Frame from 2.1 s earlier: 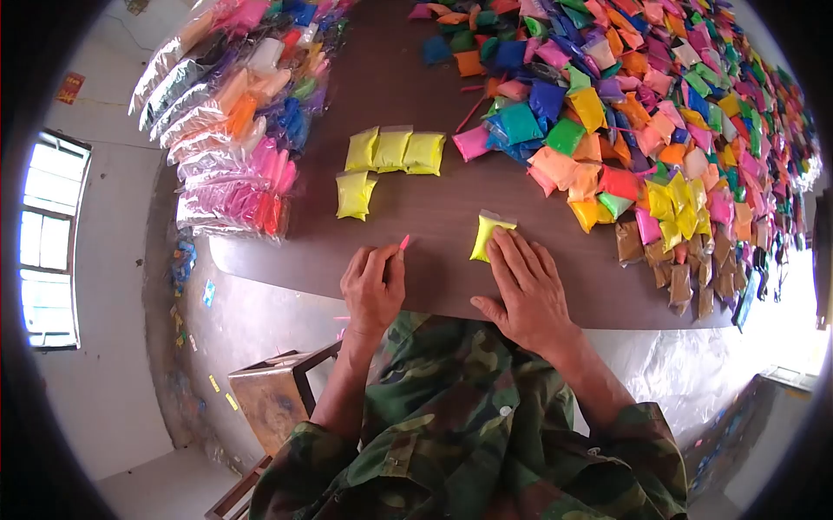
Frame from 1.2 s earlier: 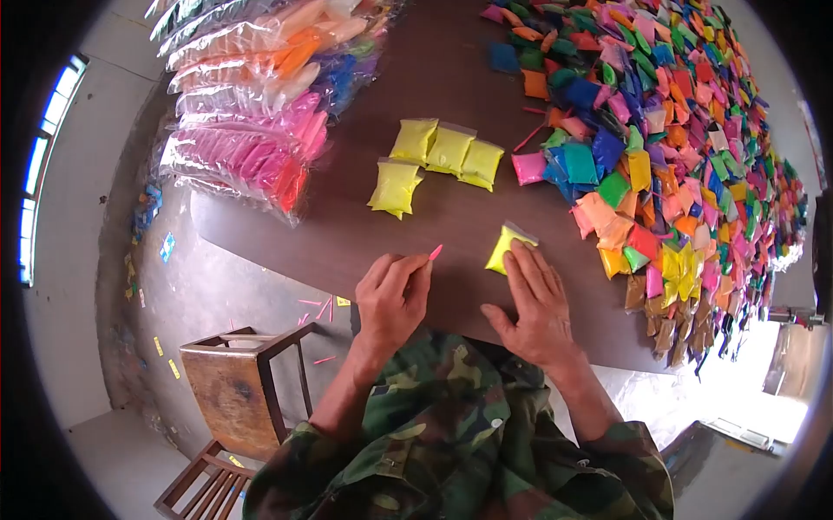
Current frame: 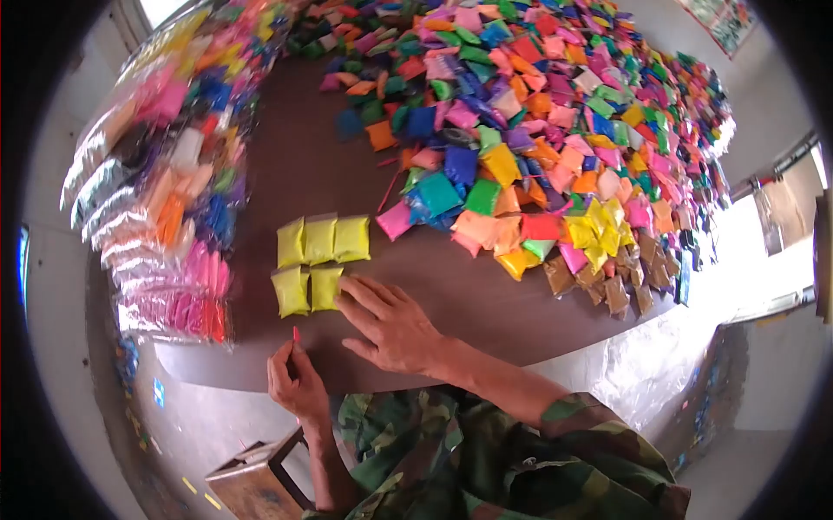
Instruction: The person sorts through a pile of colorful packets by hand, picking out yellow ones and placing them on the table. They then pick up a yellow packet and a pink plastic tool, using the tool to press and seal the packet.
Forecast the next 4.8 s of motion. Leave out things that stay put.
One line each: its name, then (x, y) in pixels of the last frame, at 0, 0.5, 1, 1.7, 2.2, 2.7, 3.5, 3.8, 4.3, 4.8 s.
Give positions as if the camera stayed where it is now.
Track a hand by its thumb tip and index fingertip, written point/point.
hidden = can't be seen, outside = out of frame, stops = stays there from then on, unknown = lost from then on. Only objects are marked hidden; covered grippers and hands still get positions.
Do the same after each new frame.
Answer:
pink plastic tool: (295, 337) (297, 337) (362, 338) (398, 334) (397, 328) stops
left hand: (294, 346)/(291, 344) (296, 347)/(291, 343) (357, 347)/(353, 344) (391, 340)/(388, 337) (392, 335)/(389, 335) stops
right hand: (353, 341)/(345, 298) (471, 354)/(474, 333) (478, 347)/(479, 334) (485, 352)/(477, 329) (500, 350)/(494, 321) (505, 341)/(499, 338) (526, 318)/(515, 296) (528, 318)/(532, 282) (530, 315)/(535, 277) (531, 314)/(538, 274)

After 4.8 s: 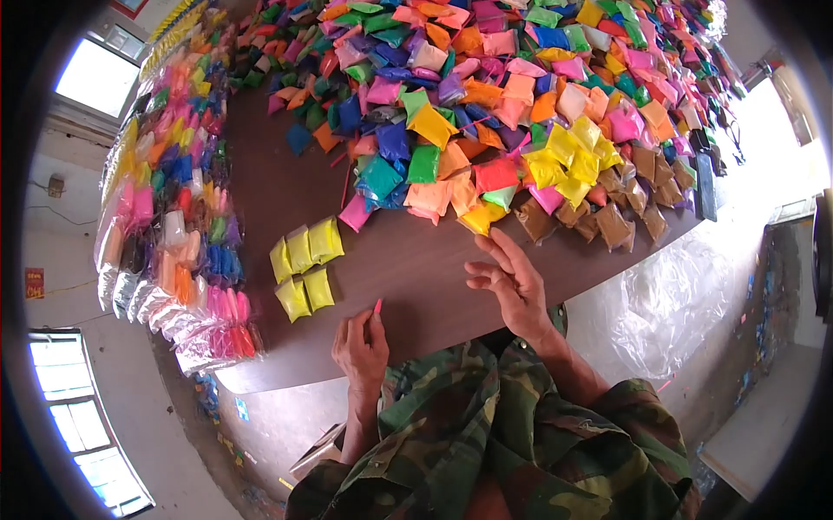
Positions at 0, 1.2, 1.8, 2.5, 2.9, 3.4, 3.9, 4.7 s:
pink plastic tool: (377, 308) (377, 308) (388, 323) stops
left hand: (374, 316)/(371, 314) (374, 315)/(371, 314) (330, 327)/(348, 315) (331, 330)/(345, 314) (333, 329)/(348, 315) (343, 325)/(354, 314) (345, 324)/(356, 315) (352, 320)/(356, 313)
right hand: (499, 273)/(496, 230) (490, 287)/(485, 243) stops

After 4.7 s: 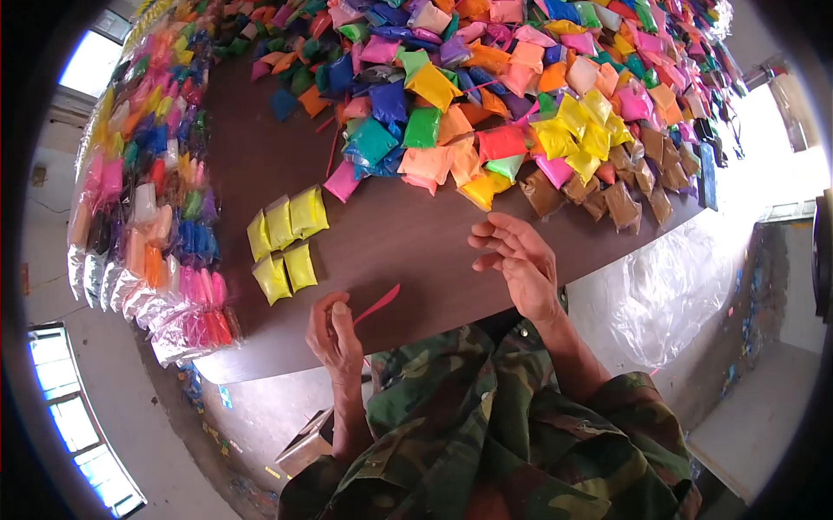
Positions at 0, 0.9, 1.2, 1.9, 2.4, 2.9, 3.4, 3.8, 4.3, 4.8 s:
left hand: (337, 302)/(342, 294) (338, 303)/(342, 294) (337, 303)/(341, 295) (339, 302)/(342, 294) (339, 302)/(343, 294) (339, 302)/(342, 295) (337, 303)/(342, 295) (313, 311)/(325, 293) (311, 315)/(307, 287) (316, 314)/(330, 305)
right hand: (507, 257)/(492, 214) (506, 257)/(486, 233) (505, 254)/(486, 250) (496, 256)/(498, 210) stops

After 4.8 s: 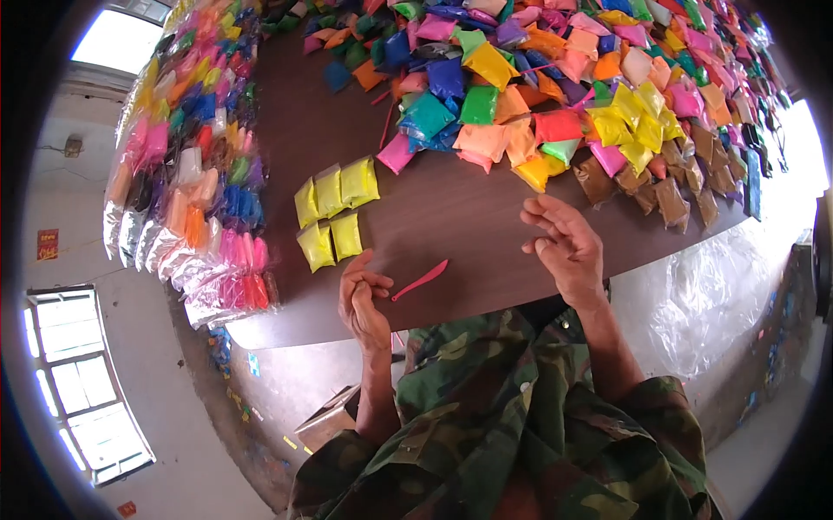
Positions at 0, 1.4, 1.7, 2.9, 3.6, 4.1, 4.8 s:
bright yellow packet: hidden hidden hidden hidden outside (390, 46) (506, 82)
orange packet: hidden outside outside outside (587, 9) stops
left hand: (359, 283)/(375, 276) (445, 224)/(445, 220) (532, 54)/(523, 44) outside outside (413, 24)/(394, 25) (518, 62)/(495, 66)
right hand: (542, 243)/(541, 197) (521, 247)/(509, 228) (487, 221)/(478, 213) (457, 248)/(438, 230) (464, 242)/(461, 230) (469, 227)/(468, 219) (467, 229)/(459, 217)

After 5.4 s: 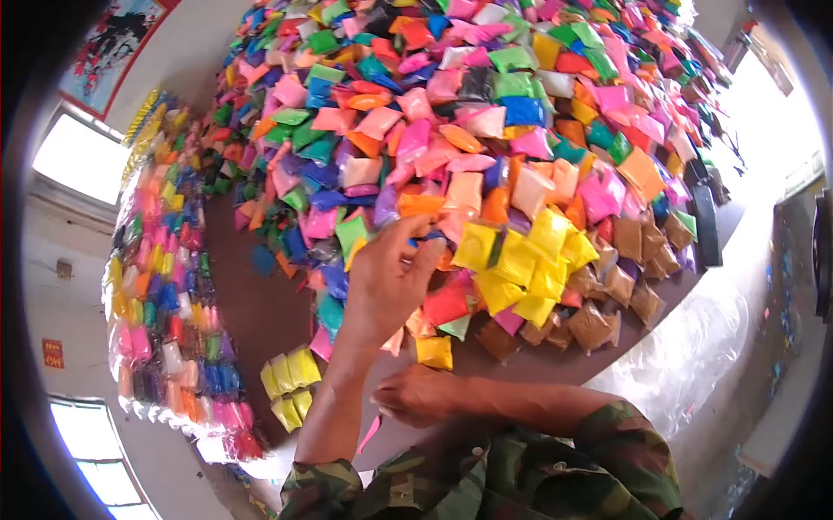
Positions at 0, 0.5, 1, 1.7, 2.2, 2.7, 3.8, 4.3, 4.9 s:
left hand: (436, 242)/(422, 218) (267, 193)/(271, 197) (277, 88)/(309, 72) (419, 73)/(389, 24) (346, 170)/(323, 138) (287, 196)/(280, 181) (282, 91)/(275, 118) (297, 80)/(278, 102) (290, 77)/(287, 76)
right hand: (392, 409)/(391, 401) (384, 410)/(375, 399) (394, 419)/(379, 402) (400, 423)/(378, 405) (384, 413)/(380, 400) (394, 415)/(377, 399) (388, 414)/(373, 403) (400, 414)/(378, 405) (393, 414)/(376, 402)

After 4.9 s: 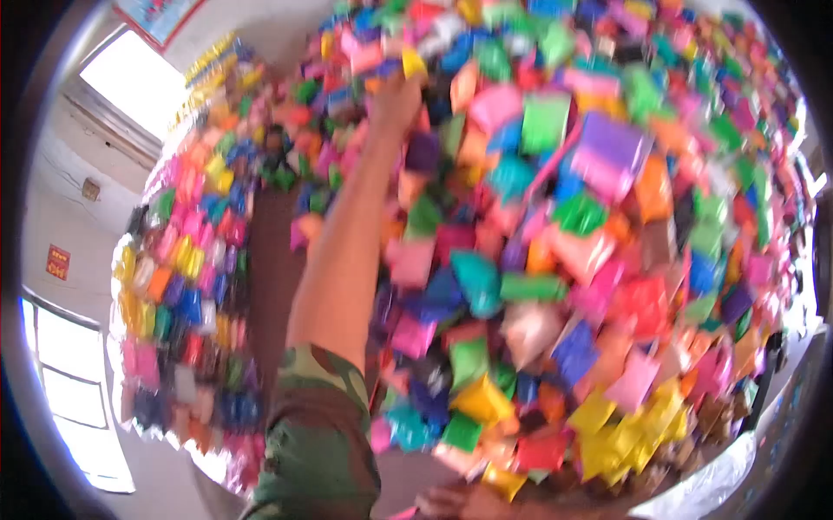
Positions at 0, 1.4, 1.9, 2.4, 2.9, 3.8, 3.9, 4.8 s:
bright yellow packet: (413, 62) (366, 444) (478, 483) (585, 447) stops
left hand: (415, 78)/(408, 74) (351, 448)/(363, 435) (461, 498)/(471, 478) (493, 438)/(487, 407) (350, 181)/(338, 186) unknown

